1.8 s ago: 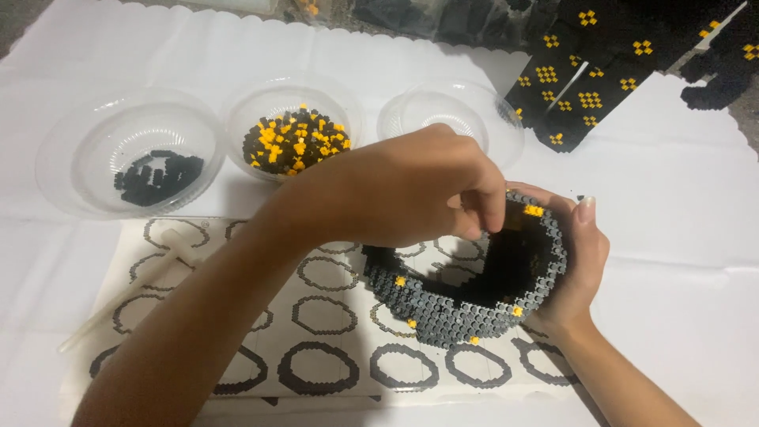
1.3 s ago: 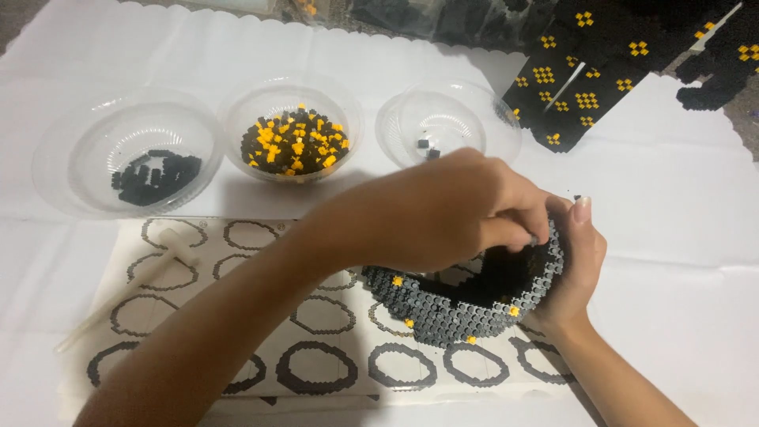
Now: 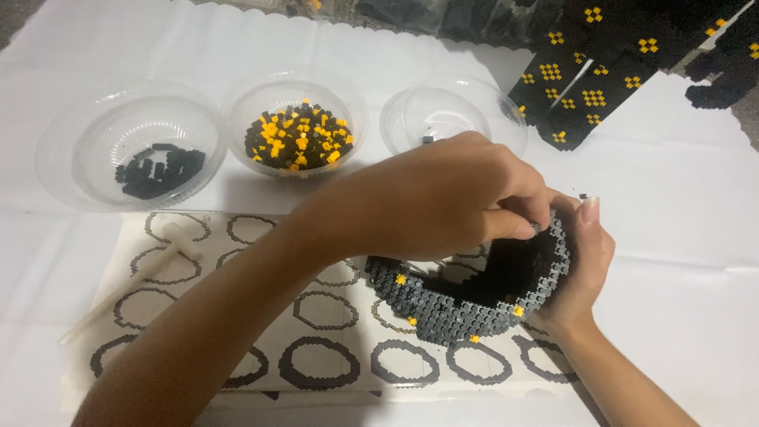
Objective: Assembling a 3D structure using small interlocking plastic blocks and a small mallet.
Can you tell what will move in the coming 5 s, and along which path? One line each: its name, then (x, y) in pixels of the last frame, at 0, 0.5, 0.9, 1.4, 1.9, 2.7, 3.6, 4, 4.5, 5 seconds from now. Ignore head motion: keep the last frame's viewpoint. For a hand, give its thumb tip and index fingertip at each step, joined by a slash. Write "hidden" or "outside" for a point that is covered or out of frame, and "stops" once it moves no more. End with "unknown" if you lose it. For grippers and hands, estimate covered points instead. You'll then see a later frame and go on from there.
small black block: (535, 228) (525, 237) (522, 249) (520, 254) (528, 265) (522, 270) hidden hidden hidden hidden
left hand: (526, 231)/(528, 233) (507, 227)/(527, 238) (507, 236)/(521, 252) (506, 244)/(522, 259) (517, 252)/(542, 284) (515, 262)/(536, 286) (514, 260)/(539, 287) (513, 255)/(537, 286) (516, 257)/(538, 284) (522, 256)/(536, 283)
right hand: (589, 201)/(528, 227) (587, 197)/(514, 198) (589, 199)/(510, 198) (588, 198)/(508, 196) (590, 199)/(513, 197) (595, 201)/(516, 203) (592, 200)/(514, 201) stops

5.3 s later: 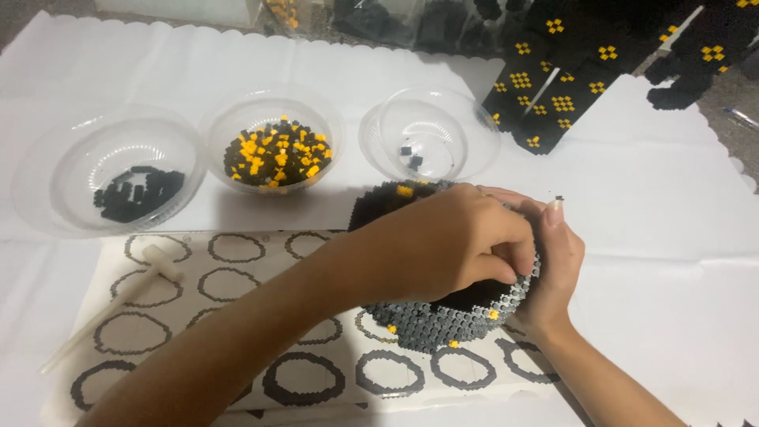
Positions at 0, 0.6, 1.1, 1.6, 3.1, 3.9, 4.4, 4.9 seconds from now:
black and yellow block ring structure: (445, 269) (448, 261) (447, 261) (443, 252) (443, 246) (472, 241) (470, 249) (461, 245)
left hand: (514, 275)/(516, 277) (519, 271)/(508, 291) (515, 279)/(502, 297) (535, 260)/(523, 250) (390, 188)/(402, 164) (404, 215)/(424, 156) (394, 234)/(420, 169) (379, 240)/(404, 176)
right hand: (551, 201)/(484, 204) (558, 198)/(488, 198) (562, 199)/(491, 204) (545, 184)/(490, 193) (542, 170)/(484, 178) (608, 181)/(517, 179) (614, 199)/(520, 187) (590, 204)/(516, 182)

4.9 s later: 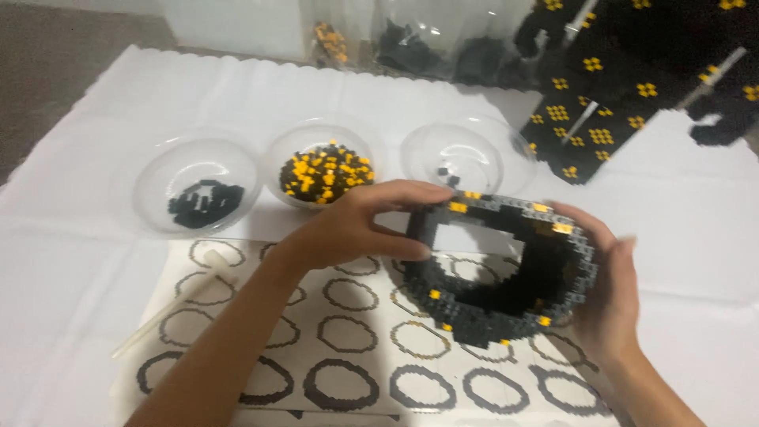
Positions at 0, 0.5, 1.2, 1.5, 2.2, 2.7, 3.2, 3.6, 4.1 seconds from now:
left hand: (421, 258)/(447, 201) (418, 260)/(448, 204) (218, 122)/(219, 101) (238, 198)/(237, 169) (214, 179)/(222, 174) (213, 169)/(212, 169) (458, 158)/(459, 140) (604, 235)/(615, 232) (567, 229)/(580, 214)
right hand: (629, 236)/(553, 212) (606, 264)/(547, 218) (596, 264)/(543, 214) (594, 264)/(541, 217) (597, 263)/(542, 215) (596, 260)/(541, 211) (607, 265)/(543, 214) (630, 259)/(555, 209) (623, 257)/(551, 223)

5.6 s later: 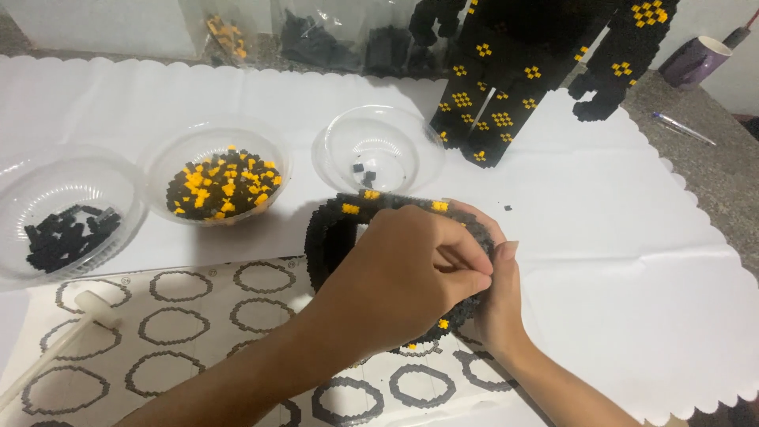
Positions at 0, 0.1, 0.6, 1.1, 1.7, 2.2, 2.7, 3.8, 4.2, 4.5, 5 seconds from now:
left hand: (480, 277)/(488, 284) (484, 276)/(487, 280) (490, 285)/(489, 277) (496, 297)/(489, 279) (491, 284)/(489, 277) (493, 286)/(489, 279) (487, 277)/(485, 282) (493, 274)/(491, 285) (495, 275)/(488, 286) (495, 278)/(488, 289) (484, 299)/(491, 256)
right hand: (513, 240)/(452, 209) (513, 240)/(451, 208) (514, 237)/(452, 209) (514, 237)/(454, 209) (515, 235)/(456, 209) (513, 236)/(455, 209) (512, 235)/(453, 208) (515, 234)/(453, 208) (515, 236)/(453, 210) (515, 235)/(452, 209) (513, 235)/(452, 251)

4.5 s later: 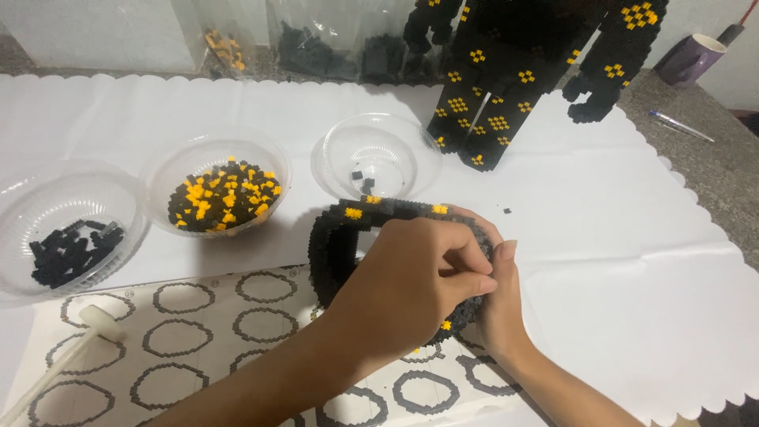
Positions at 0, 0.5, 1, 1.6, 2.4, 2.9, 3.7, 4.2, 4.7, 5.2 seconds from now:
left hand: (492, 282)/(485, 293) (481, 303)/(487, 260) (426, 252)/(428, 240) (445, 278)/(418, 291) (474, 312)/(406, 289) (485, 309)/(423, 307) (480, 306)/(426, 295) (487, 300)/(456, 300) (487, 282)/(469, 260) (484, 261)/(474, 246)
right hand: (511, 238)/(449, 214) (510, 238)/(450, 255) (505, 244)/(452, 214) (505, 245)/(450, 217) (508, 243)/(452, 217) (511, 243)/(450, 217) (513, 247)/(451, 219) (514, 242)/(452, 218) (511, 235)/(454, 216) (508, 232)/(451, 212)

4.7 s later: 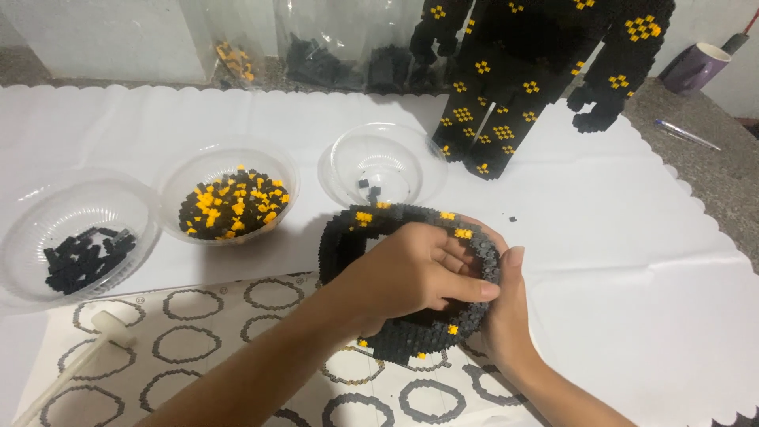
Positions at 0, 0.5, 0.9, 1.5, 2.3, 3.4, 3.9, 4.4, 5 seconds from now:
small white mallet: (69, 371) (69, 371) (69, 371) (69, 371) (69, 371) (60, 384) (380, 366) (357, 375) (404, 269)
left hand: (497, 292)/(477, 269) (495, 271)/(482, 255) (495, 272)/(494, 258) (485, 314)/(473, 278) (487, 309)/(480, 278) (45, 404)/(39, 387) (380, 388)/(398, 387) (370, 390)/(383, 377) (388, 310)/(392, 320)
right hand: (519, 244)/(462, 225) (517, 241)/(459, 220) (520, 242)/(465, 221) (521, 245)/(462, 222) (527, 247)/(468, 226) (518, 252)/(458, 223) (501, 269)/(462, 226) (501, 271)/(461, 223) (505, 239)/(464, 215)

